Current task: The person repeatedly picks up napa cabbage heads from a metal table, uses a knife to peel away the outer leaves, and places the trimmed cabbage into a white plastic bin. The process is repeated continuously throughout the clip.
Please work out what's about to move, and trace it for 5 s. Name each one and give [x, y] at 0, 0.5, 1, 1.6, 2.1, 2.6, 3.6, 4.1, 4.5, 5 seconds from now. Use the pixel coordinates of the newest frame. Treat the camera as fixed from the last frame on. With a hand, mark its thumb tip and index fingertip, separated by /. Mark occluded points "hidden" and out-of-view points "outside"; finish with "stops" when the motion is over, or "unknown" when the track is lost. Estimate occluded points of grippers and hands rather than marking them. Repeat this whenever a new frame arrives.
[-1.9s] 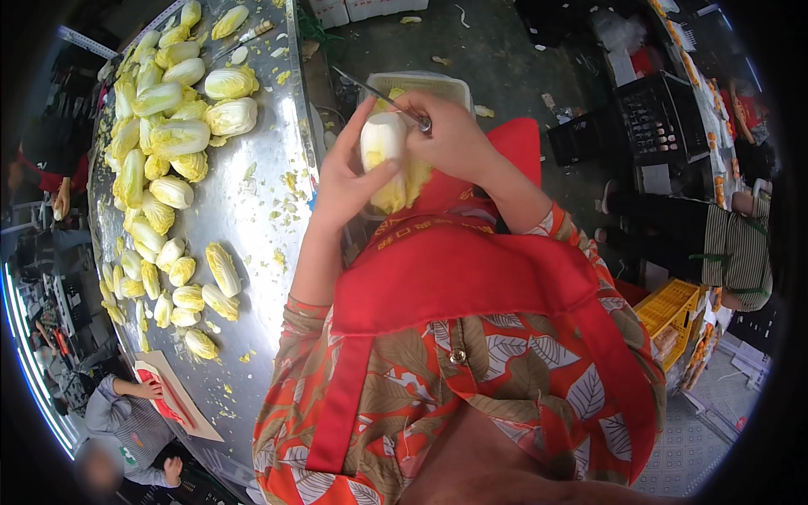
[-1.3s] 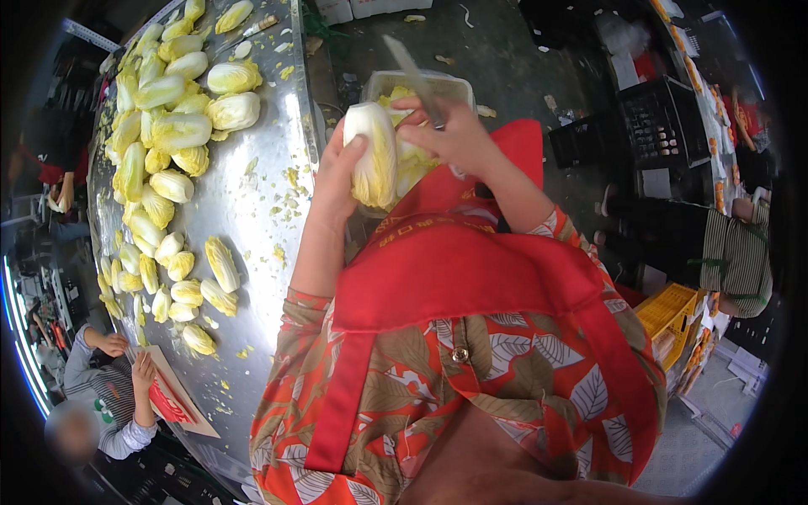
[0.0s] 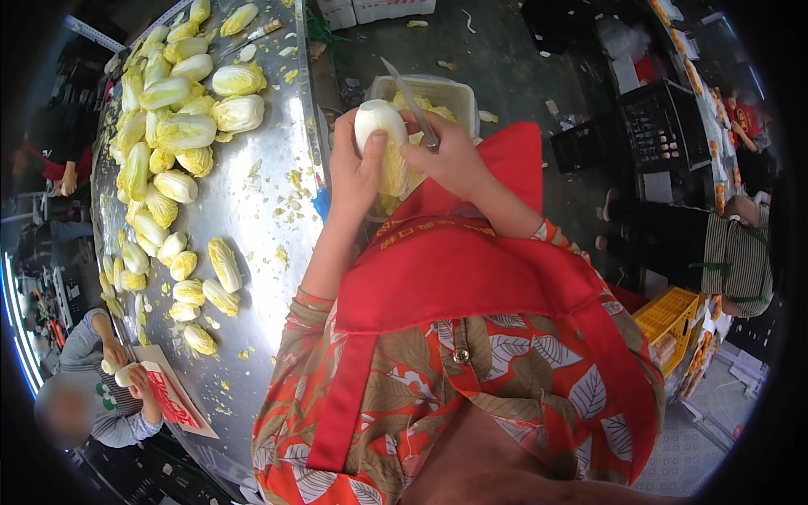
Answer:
kitchen knife: [413, 106] [419, 131] [433, 113] [441, 156] [427, 147] [430, 152] [382, 123] [372, 160] [376, 168] [395, 170]
small napa cabbage: [383, 144] [385, 156] [362, 147] [223, 179] [170, 314] [148, 325] stops
napa cabbage: hidden hidden hidden hidden hidden hidden [322, 170] [349, 163] [364, 167] [381, 174]
left hand: [381, 132]/[366, 111] [372, 135]/[368, 118] [324, 114]/[372, 93] [265, 145]/[247, 127] [183, 302]/[166, 301] [194, 181]/[168, 199] [308, 182]/[279, 138] [375, 179]/[347, 151] [387, 184]/[363, 150] [399, 196]/[379, 161]
right hand: [406, 148]/[398, 119] [409, 142]/[400, 110] [403, 159]/[399, 129] [416, 172]/[409, 153] [421, 173]/[414, 161] [431, 181]/[425, 168] [364, 179]/[352, 149] [396, 163]/[387, 152] [402, 167]/[410, 163] [416, 172]/[422, 170]

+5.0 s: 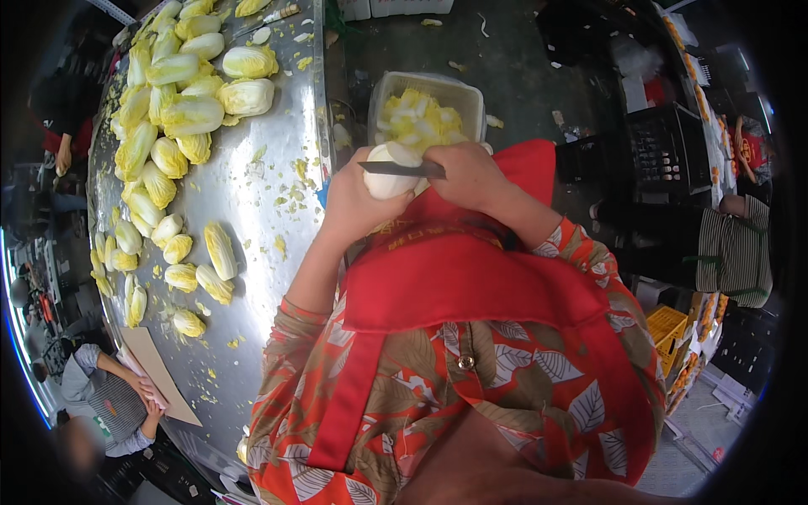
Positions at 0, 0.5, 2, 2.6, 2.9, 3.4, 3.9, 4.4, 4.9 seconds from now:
kitchen knife: [407, 169] [419, 163] [446, 115] [459, 121] [458, 107] [451, 107] [457, 92] [402, 112] [396, 130]
napa cabbage: [393, 172] [402, 175] [406, 153] [392, 156] [411, 149] [415, 158] [384, 144] [392, 169] [392, 172]
left hand: [409, 195]/[391, 158] [415, 194]/[392, 161] [413, 159]/[394, 123] [358, 124]/[382, 118] [416, 153]/[403, 113] [423, 166]/[408, 118] [384, 147]/[354, 101] [387, 146]/[383, 116] [400, 161]/[396, 120]
right hand: [428, 173]/[433, 172] [439, 174]/[442, 174] [436, 145]/[419, 129] [433, 150]/[425, 139] [438, 157]/[425, 123] [441, 151]/[429, 123] [462, 127]/[463, 101] [399, 175]/[394, 117] [419, 167]/[402, 130]

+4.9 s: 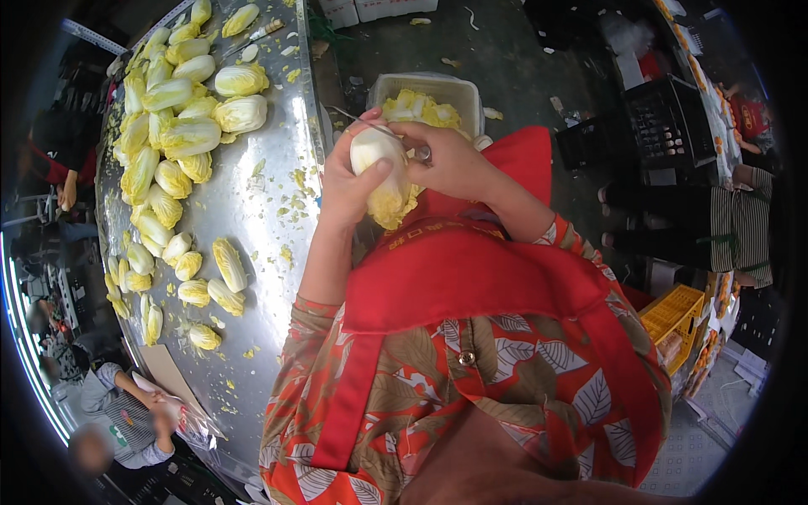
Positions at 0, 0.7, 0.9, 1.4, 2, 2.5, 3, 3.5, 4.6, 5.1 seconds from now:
kitchen knife: [383, 131] [400, 122] [429, 142] [406, 109] [396, 118] [394, 127] [440, 125] [406, 120] [429, 162] [465, 126]
napa cabbage: [383, 173] [394, 161] [396, 164] [391, 149] [380, 150] [386, 155] [367, 162] [370, 172] [384, 197] [260, 215]
left hand: [389, 161]/[381, 122] [405, 169]/[389, 140] [398, 176]/[388, 147] [406, 163]/[370, 121] [379, 146]/[366, 113] [398, 157]/[376, 116] [358, 157]/[368, 120] [355, 153]/[383, 118] [401, 186]/[387, 131] [267, 186]/[270, 183]
right hand: [409, 166]/[389, 131] [421, 153]/[405, 124] [421, 157]/[403, 123] [421, 143]/[415, 114] [395, 169]/[393, 119] [406, 160]/[400, 121] [429, 140]/[421, 110] [391, 177]/[379, 148] [417, 169]/[399, 147] [448, 140]/[447, 119]

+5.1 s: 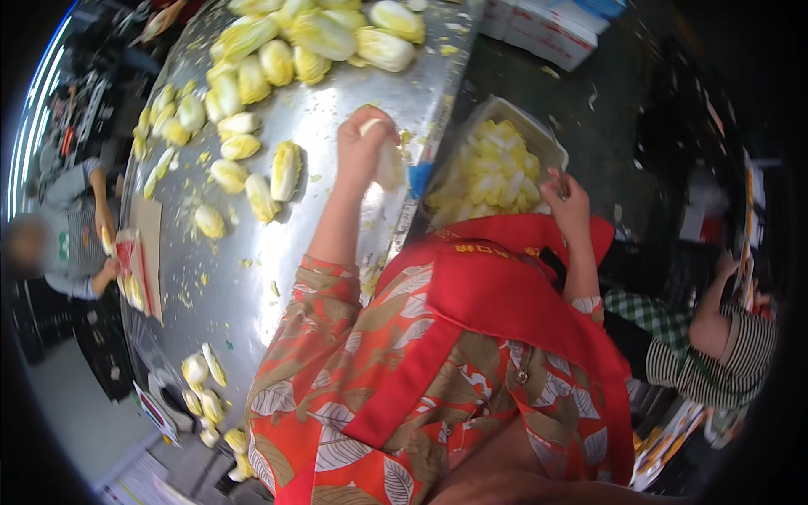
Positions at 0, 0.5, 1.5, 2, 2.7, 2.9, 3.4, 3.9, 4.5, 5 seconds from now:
kitchen knife: [562, 187] [539, 186] [520, 187] [489, 168] [503, 189] [502, 197] [503, 215] [516, 204] [564, 186] [553, 214]
napa cabbage: [383, 149] [199, 215] [201, 188] stops
large napa cabbage: [323, 35] [323, 35] [339, 73] [470, 174] [491, 189] [491, 200] [498, 214] [511, 214] [529, 189] [516, 222]
left hand: [385, 127]/[388, 126] [218, 179]/[209, 179] [349, 77]/[327, 63] [471, 190]/[468, 156] [493, 202]/[494, 167] [490, 213]/[493, 178] [494, 235]/[497, 199] [504, 237]/[505, 198] [521, 201]/[522, 161] [518, 202]/[519, 193]
right hand: [544, 189]/[551, 172] [531, 200]/[533, 187] [518, 204]/[517, 201] [507, 183]/[509, 175] [520, 201]/[521, 199] [518, 210]/[520, 208] [519, 228]/[521, 223] [529, 226]/[530, 221] [555, 185]/[538, 180] [541, 220]/[530, 210]

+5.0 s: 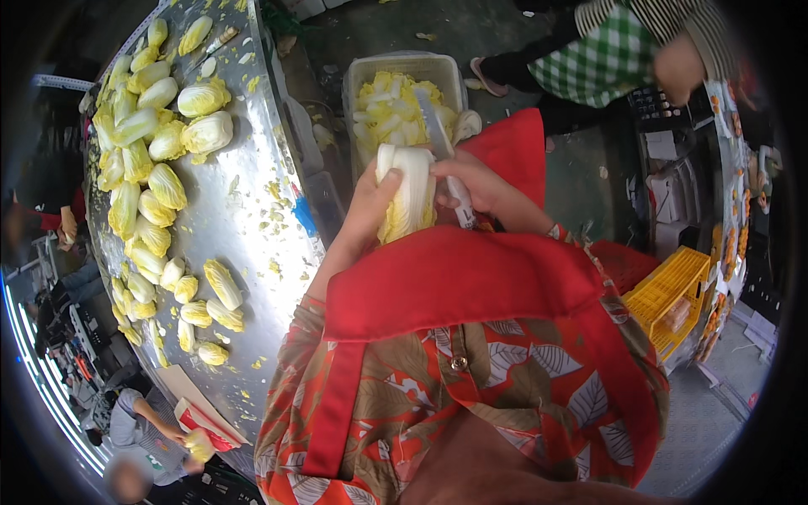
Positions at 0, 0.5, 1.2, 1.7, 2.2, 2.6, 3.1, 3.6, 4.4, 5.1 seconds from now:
kitchen knife: [442, 149] [447, 129] [443, 95] [456, 118] [467, 94] [460, 82] [447, 75] [453, 72] [400, 83] [422, 87]
large napa cabbage: [405, 189] [404, 172] [367, 152] [401, 152] [424, 123] [404, 126] [400, 127] [366, 130] [375, 153] [390, 128]
left hand: [396, 168]/[398, 153] [414, 180]/[387, 137] [347, 137]/[363, 125] [387, 128]/[381, 109] [430, 143]/[412, 96] [419, 152]/[392, 92] [411, 152]/[385, 96] [321, 118]/[358, 103] [341, 118]/[366, 112] [386, 131]/[387, 107]
right hand: [431, 166]/[419, 161] [430, 161]/[423, 138] [415, 125]/[415, 101] [436, 124]/[423, 113] [432, 123]/[439, 88] [428, 136]/[417, 89] [434, 133]/[418, 91] [429, 103]/[433, 74] [407, 137]/[390, 103] [405, 140]/[407, 95]

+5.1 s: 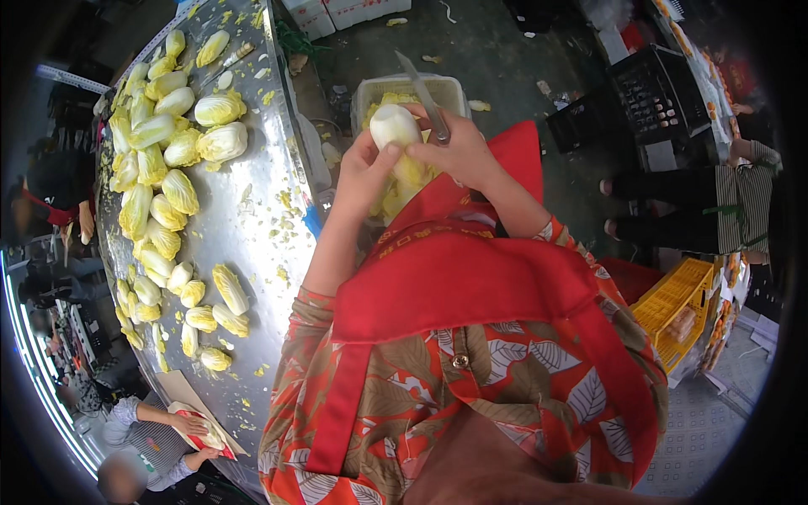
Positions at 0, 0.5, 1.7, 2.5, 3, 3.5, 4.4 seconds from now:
kitchen knife: [425, 101] [406, 114] [415, 141] [427, 121] [406, 112] [432, 137] [427, 144]
large napa cabbage: [396, 139] [395, 150] [352, 155] [316, 158] [339, 128] [234, 208] hidden
slender napa cabbage: [230, 289] [230, 289] [230, 289] [230, 289] [230, 289] [230, 289] [186, 303]
small yellow napa cabbage: [231, 321] [231, 321] [231, 321] [231, 321] [231, 321] [231, 321] [205, 329]
left hand: [393, 141]/[394, 121] [405, 154]/[387, 117] [338, 118]/[327, 101] [304, 129]/[288, 119] [287, 122]/[299, 93] [235, 195]/[213, 189] [212, 277]/[204, 257]
right hand: [410, 149]/[412, 109] [413, 155]/[406, 116] [391, 177]/[388, 157] [408, 156]/[410, 123] [375, 153]/[365, 121] [416, 166]/[407, 149] [425, 177]/[423, 165]

